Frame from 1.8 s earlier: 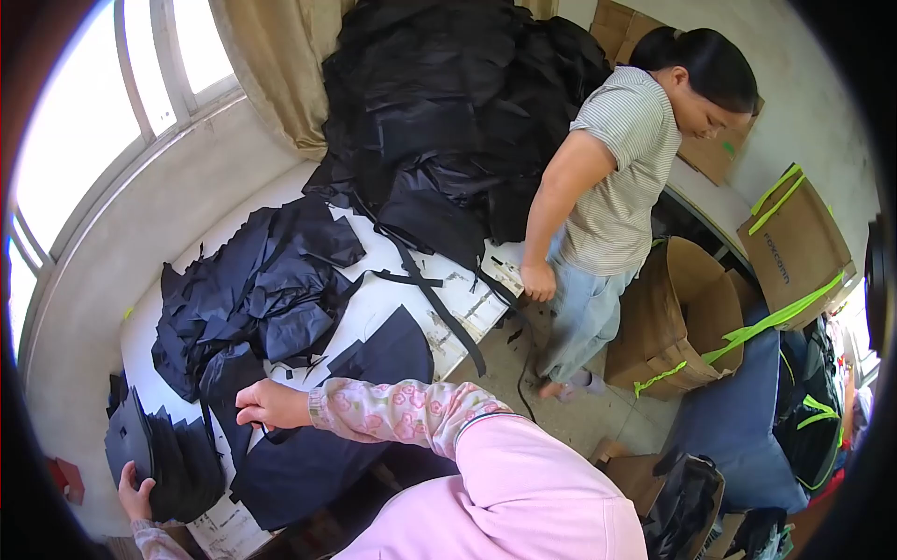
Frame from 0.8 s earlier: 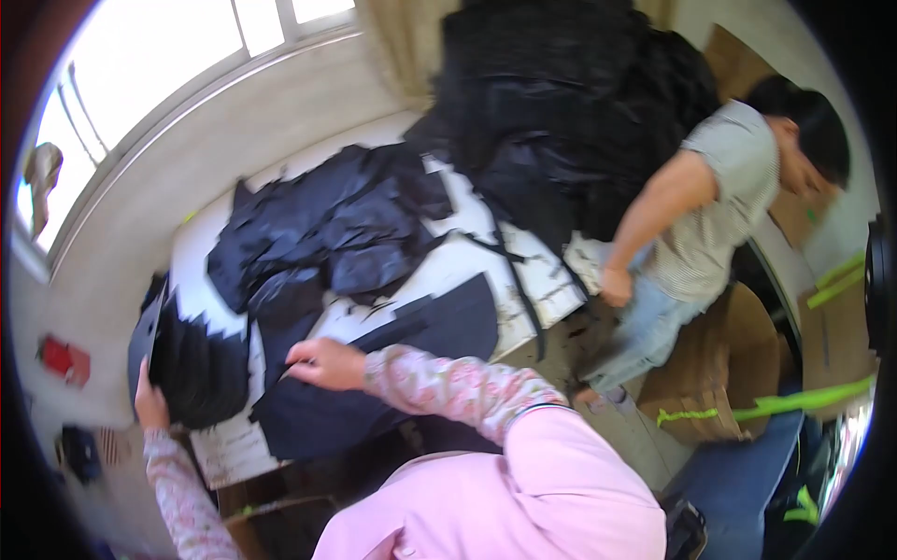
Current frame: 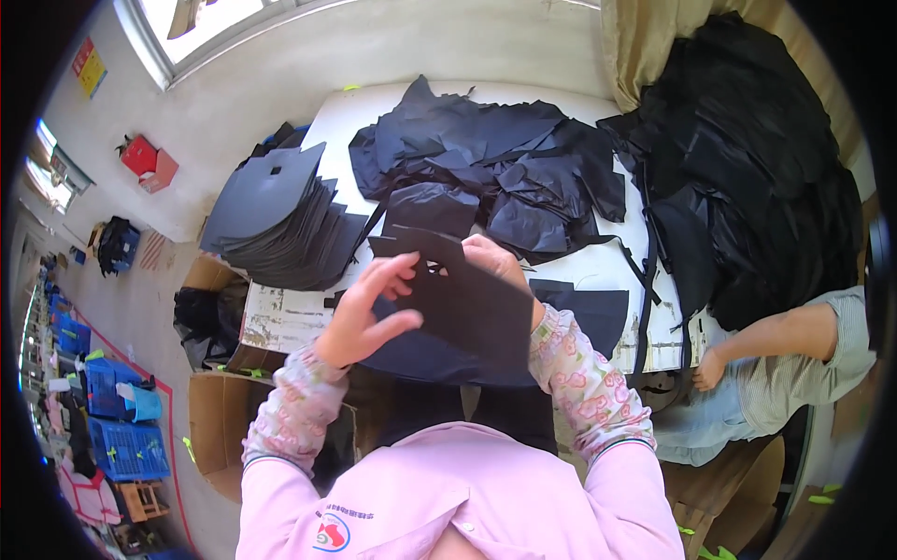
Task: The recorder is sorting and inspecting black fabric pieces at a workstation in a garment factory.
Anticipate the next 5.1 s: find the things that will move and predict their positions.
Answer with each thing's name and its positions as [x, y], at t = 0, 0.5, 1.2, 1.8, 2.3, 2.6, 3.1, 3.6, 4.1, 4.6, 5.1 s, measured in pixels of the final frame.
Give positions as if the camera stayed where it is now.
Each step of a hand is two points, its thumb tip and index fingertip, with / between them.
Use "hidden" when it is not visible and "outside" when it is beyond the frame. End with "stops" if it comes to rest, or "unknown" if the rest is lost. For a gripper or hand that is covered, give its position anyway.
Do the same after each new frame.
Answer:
stiff black panel with slot: [462, 297] [496, 314] [553, 333] [557, 329] [559, 327] [557, 342] stops
long black fabric piece: hidden hidden hidden hidden [527, 227] [528, 223] [526, 179] [500, 234] [511, 202] [451, 299] [453, 372]
black webbing strap: [436, 267] [462, 276] [500, 300] [437, 299] stops
left hand: [420, 317]/[417, 262] [451, 281]/[446, 272] [492, 289]/[502, 255] [534, 320]/[564, 292] [512, 381]/[539, 334] [517, 322]/[522, 286] [503, 104]/[499, 70] [455, 100]/[407, 71] [466, 182]/[462, 125] [299, 254]/[308, 229] [291, 338]/[285, 328]
right hand: [455, 278]/[444, 267] [502, 309]/[483, 293] [564, 314]/[557, 284] [567, 316]/[568, 276] [559, 253]/[569, 242] [539, 212]/[552, 212] [539, 84]/[553, 69] [571, 76]/[563, 62] [583, 110]/[593, 99] [606, 375]/[616, 361] [614, 358]/[615, 347]

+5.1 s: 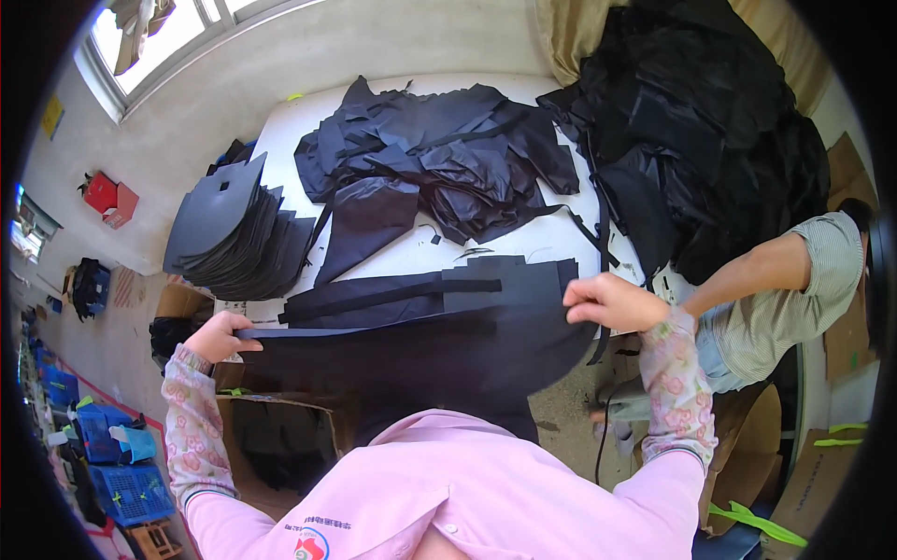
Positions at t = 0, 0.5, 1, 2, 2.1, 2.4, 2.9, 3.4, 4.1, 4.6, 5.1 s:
stiff black panel with slot: [213, 210] [213, 210] [213, 210] [205, 210] [221, 210] [210, 202] [323, 179] [399, 280] [413, 300] [501, 312] [499, 312]
long black fabric piece: [413, 357] [430, 318] [428, 318] stops
black webbing strap: hidden hidden hidden [412, 266] [417, 270] [403, 276] [421, 260] [410, 261] [395, 261] [364, 284] [377, 291]
left hand: [258, 346]/[251, 338] [309, 318]/[310, 317] [290, 318]/[288, 309] [205, 240]/[194, 220] [212, 243]/[203, 225] [205, 238]/[205, 221] [266, 255]/[270, 250] [355, 347]/[355, 275] [372, 259]/[382, 246] [220, 269]/[213, 253] [473, 281]/[479, 259]
right hand: [573, 322]/[573, 311] [550, 268]/[553, 260] [473, 344]/[473, 295] [411, 273]/[412, 281] [413, 277]/[412, 285] [404, 282]/[400, 286] [430, 222]/[434, 217] [395, 252]/[398, 241] [424, 299]/[404, 281] [513, 288]/[502, 264] [512, 294]/[502, 256]

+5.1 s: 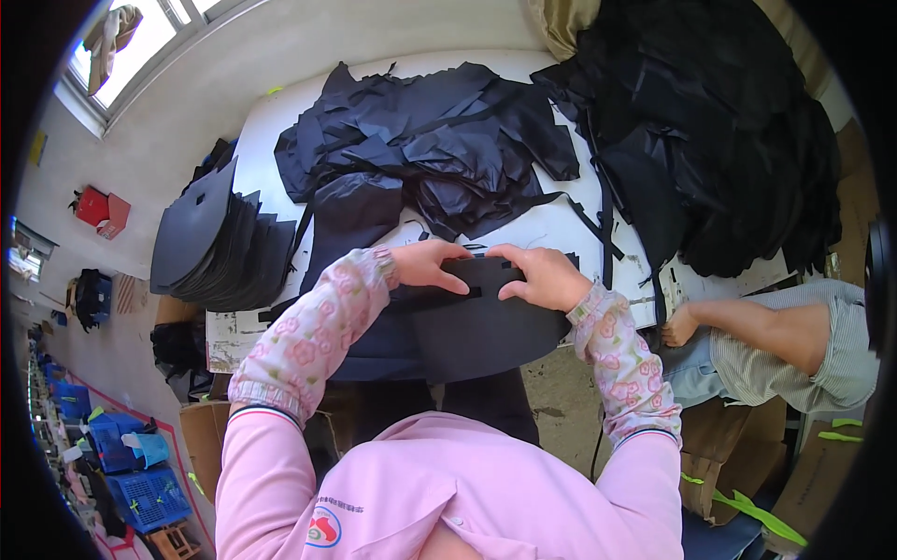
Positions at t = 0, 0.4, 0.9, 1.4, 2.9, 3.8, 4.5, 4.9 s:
long black fabric piece: hidden hidden hidden [455, 163] [296, 178] [407, 394] [416, 322] [405, 330]
black webbing strap: hidden hidden hidden hidden hidden hidden [378, 282] [346, 297]
left hand: [463, 282]/[469, 256] [473, 302]/[493, 276] [482, 350]/[506, 301] [442, 284]/[443, 263] [265, 156]/[255, 141] [264, 365]/[260, 353] [306, 309]/[304, 295] [250, 308]/[248, 314]
right hand: [505, 295]/[494, 254] [512, 294]/[501, 255] [514, 257]/[513, 227] [465, 169]/[467, 160] [534, 130]/[520, 104] [541, 357]/[548, 343] [476, 344]/[466, 297] unknown

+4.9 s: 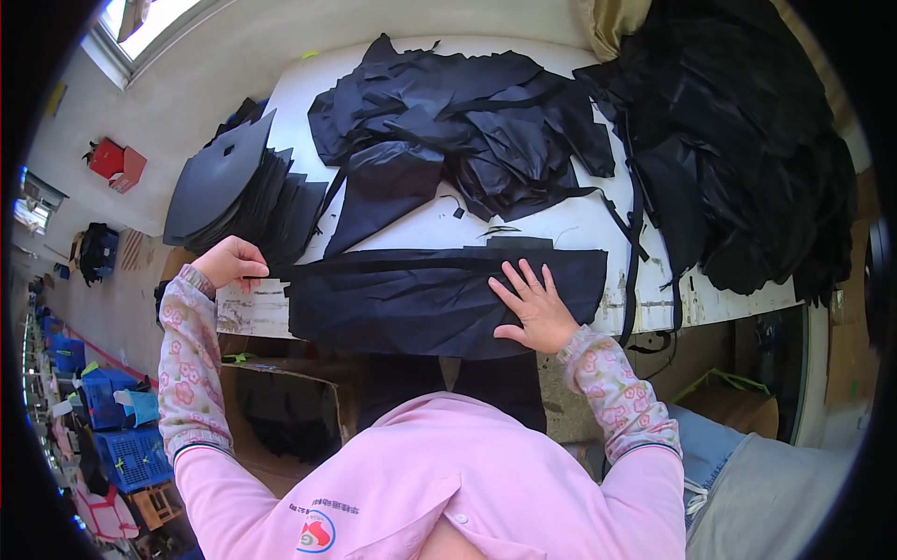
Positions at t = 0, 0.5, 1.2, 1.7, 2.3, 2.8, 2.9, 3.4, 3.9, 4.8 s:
stiff black panel with slot: [219, 176] [219, 176] [220, 175] [314, 171] [426, 257] [410, 294] [431, 286] [485, 301] [519, 299] [519, 296]
long black fabric piece: [430, 303] [407, 315] stops
black webbing strap: [371, 265] [394, 261] [403, 260] [419, 225] [442, 229] [390, 262] [412, 258] [382, 250] [453, 267] [453, 267]
left hand: [269, 267]/[265, 273] [379, 260]/[358, 241] [257, 177]/[242, 162] [259, 240]/[263, 205] [360, 318]/[393, 288] [393, 261]/[389, 255] [406, 254]/[402, 248] [249, 241]/[247, 244] [399, 248]/[401, 219] [493, 280]/[518, 255]

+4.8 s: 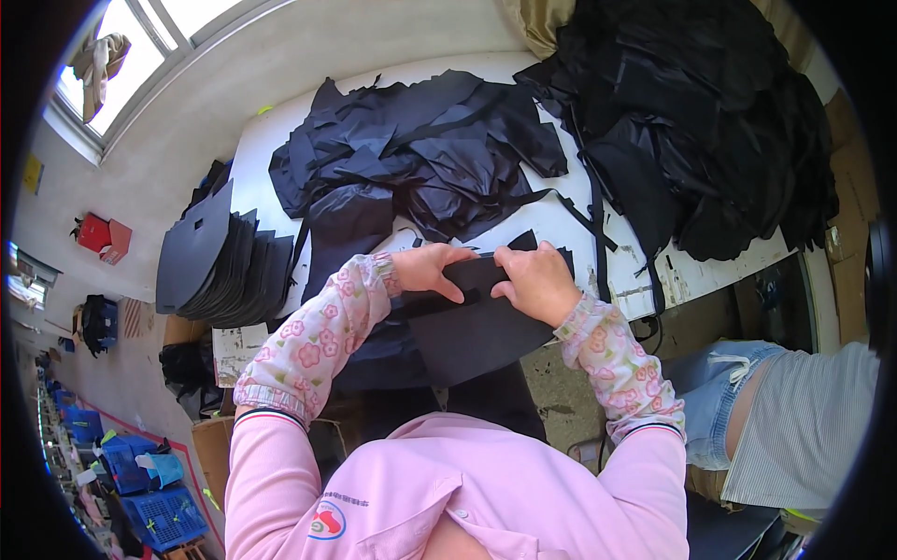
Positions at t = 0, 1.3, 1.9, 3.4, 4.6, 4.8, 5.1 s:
stiff black panel with slot: [484, 315] [437, 347] [437, 347] [437, 347] hidden hidden hidden
long black fabric piece: hidden [410, 168] [373, 197] [401, 370] [389, 340] stops
black webbing strap: hidden hidden [377, 307] hidden [361, 296] [362, 299] [372, 304]
left hand: [458, 303]/[480, 273] [420, 203]/[371, 151] [341, 162]/[331, 116] [271, 366]/[266, 359] [317, 331]/[312, 315] [339, 308]/[330, 282] [234, 254]/[205, 236]
right hand: [495, 291]/[506, 269] [403, 110]/[404, 96] [418, 113]/[385, 77] [514, 293]/[516, 288] [414, 319]/[396, 261] [371, 320]/[354, 292] [385, 305]/[383, 302]

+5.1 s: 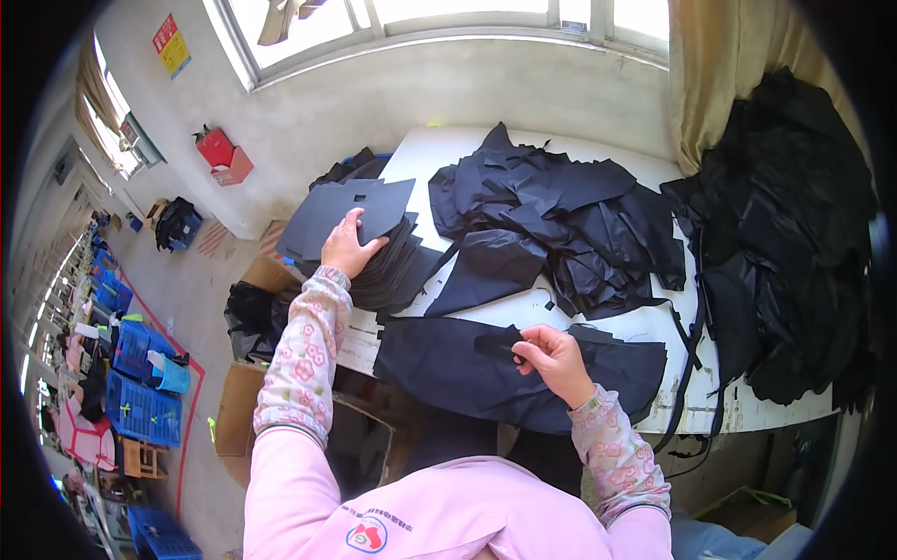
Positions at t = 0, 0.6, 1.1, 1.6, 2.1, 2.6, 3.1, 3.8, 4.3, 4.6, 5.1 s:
stiff black panel with slot: [343, 217] [464, 249] [542, 347] [543, 342] [586, 383] [594, 385] [603, 382] [636, 404] stops
black webbing strap: [498, 340] [515, 306] [516, 314] [505, 299] [469, 331] [529, 344] [529, 344] hidden hidden hidden hidden
left hand: [384, 239]/[360, 209] [411, 294]/[421, 274] [509, 351]/[515, 297] [496, 302]/[498, 294] [342, 300]/[338, 296] [571, 353]/[591, 335] [574, 355]/[599, 339] [560, 409]/[579, 356] [562, 405]/[579, 354] unknown
right hand: [518, 346]/[516, 343] [538, 286]/[543, 285] [529, 324]/[527, 313] [553, 343]/[539, 324] [605, 354]/[593, 329] [601, 359]/[600, 322] [611, 349]/[610, 325] [749, 313]/[725, 295] unknown

